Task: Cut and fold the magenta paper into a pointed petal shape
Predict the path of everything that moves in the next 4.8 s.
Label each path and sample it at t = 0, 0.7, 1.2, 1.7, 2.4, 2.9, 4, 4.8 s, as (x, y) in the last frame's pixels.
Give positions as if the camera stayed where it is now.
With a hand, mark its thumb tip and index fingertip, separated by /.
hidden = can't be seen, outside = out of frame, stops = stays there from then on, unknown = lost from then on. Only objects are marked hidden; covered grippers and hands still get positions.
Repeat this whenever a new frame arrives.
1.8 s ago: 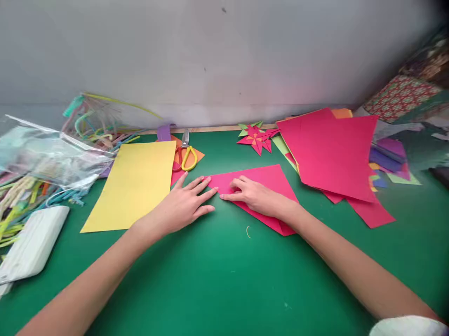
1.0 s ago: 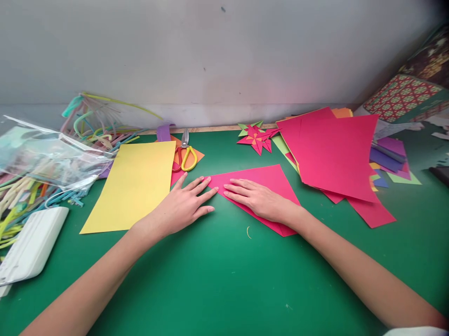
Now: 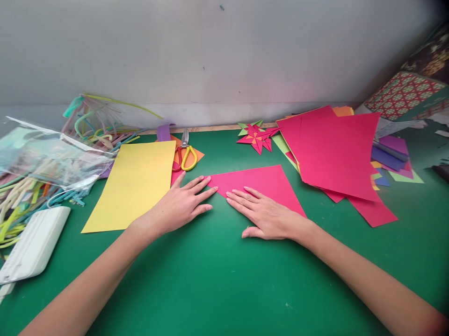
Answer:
folded magenta paper: (260, 194) (262, 195) (261, 197) (255, 183) (248, 184) (249, 184) (248, 186) (259, 191)
left hand: (211, 208)/(219, 190) (210, 207)/(219, 188) (210, 207)/(219, 189) (211, 194)/(214, 178) (243, 195)/(251, 178) (244, 195)/(252, 178) (245, 195)/(251, 174) (230, 223)/(243, 200)
right hand: (241, 239)/(227, 200) (248, 252)/(234, 213) (257, 270)/(238, 234) (254, 235)/(239, 215) (250, 223)/(237, 211) (266, 233)/(250, 214) (239, 196)/(237, 168) (242, 199)/(232, 183)

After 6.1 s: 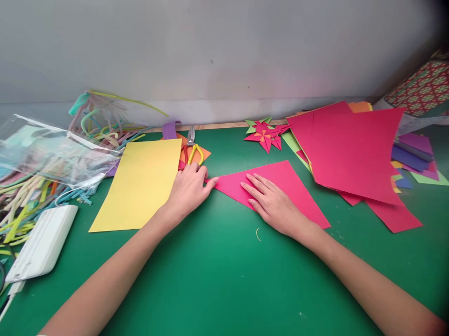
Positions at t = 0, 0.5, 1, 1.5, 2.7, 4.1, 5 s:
folded magenta paper: (272, 191) (273, 192) (281, 213) (280, 215) stops
left hand: (216, 178)/(206, 181) (220, 178)/(219, 179) (223, 181)/(223, 182) (223, 182)/(224, 179) stops
right hand: (251, 199)/(241, 185) (254, 197)/(242, 186) (276, 179)/(273, 178) (275, 181)/(277, 185) stops

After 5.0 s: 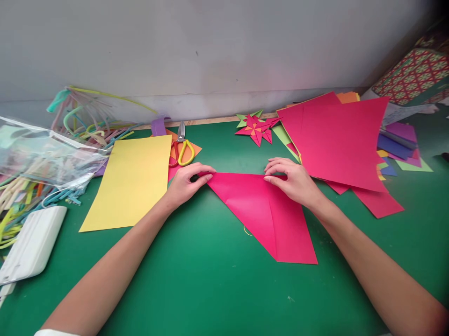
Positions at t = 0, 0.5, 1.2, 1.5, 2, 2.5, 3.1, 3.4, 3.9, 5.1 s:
folded magenta paper: (267, 208) (267, 206) (267, 200) (267, 189) (267, 188) (264, 179) (254, 189) (253, 190) (248, 201) (243, 205)
left hand: (212, 176)/(216, 173) (211, 175)/(215, 172) (205, 172)/(207, 174) (205, 176)/(207, 180) (204, 176)/(207, 180) (204, 168)/(203, 165) (202, 171)/(202, 172) (205, 173)/(204, 178) (240, 196)/(242, 175) (245, 203)/(245, 179)
right hand: (266, 176)/(267, 180) (268, 174)/(259, 173) (270, 173)/(264, 176) (278, 177)/(269, 175) (278, 177)/(269, 175) (281, 170)/(272, 158) (249, 197)/(239, 180) (247, 199)/(236, 182) (250, 188)/(241, 174) (253, 185)/(246, 170)

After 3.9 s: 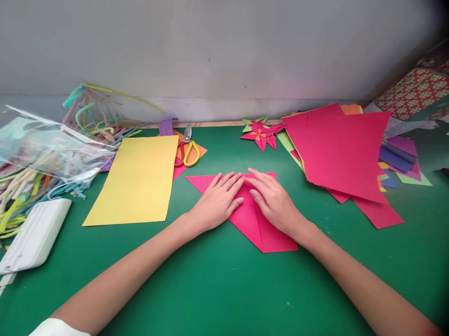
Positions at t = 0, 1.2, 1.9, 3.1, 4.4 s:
left hand: (243, 199)/(246, 179) (248, 206)/(248, 182) (248, 206)/(248, 182) (241, 206)/(239, 179) (224, 205)/(242, 193)

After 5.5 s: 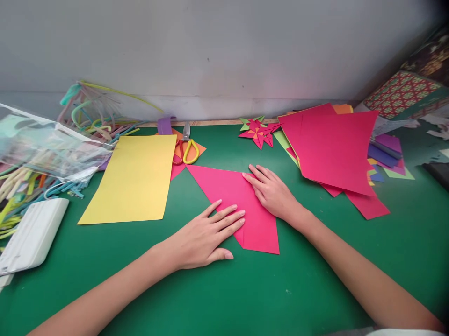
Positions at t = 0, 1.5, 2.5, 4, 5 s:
left hand: (235, 261)/(249, 222) (243, 262)/(252, 219) (206, 202)/(204, 176) (207, 220)/(214, 198) (193, 190)/(194, 172)

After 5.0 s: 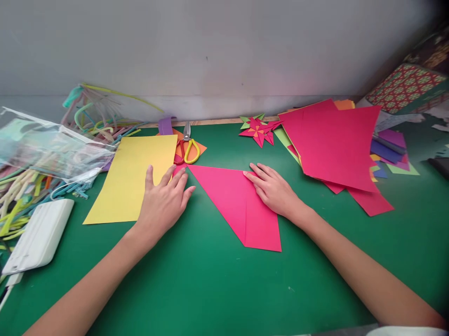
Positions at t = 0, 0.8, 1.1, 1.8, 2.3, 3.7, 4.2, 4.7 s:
scissors with red and yellow handles: (187, 145) (187, 145) (187, 145) (187, 145) (187, 145) (187, 145) (188, 141) (202, 145)
left hand: (195, 189)/(196, 171) (198, 185)/(199, 171) (212, 218)/(219, 191) (232, 246)/(243, 214) (224, 262)/(240, 226) (205, 187)/(212, 182) (198, 154)/(194, 159) (204, 139)/(197, 151)
right hand: (257, 185)/(244, 174) (257, 185)/(245, 173) (257, 184)/(245, 173) (257, 185)/(245, 173) (257, 184)/(245, 174) (256, 184)/(245, 174) (256, 185)/(244, 172) (262, 178)/(252, 166)

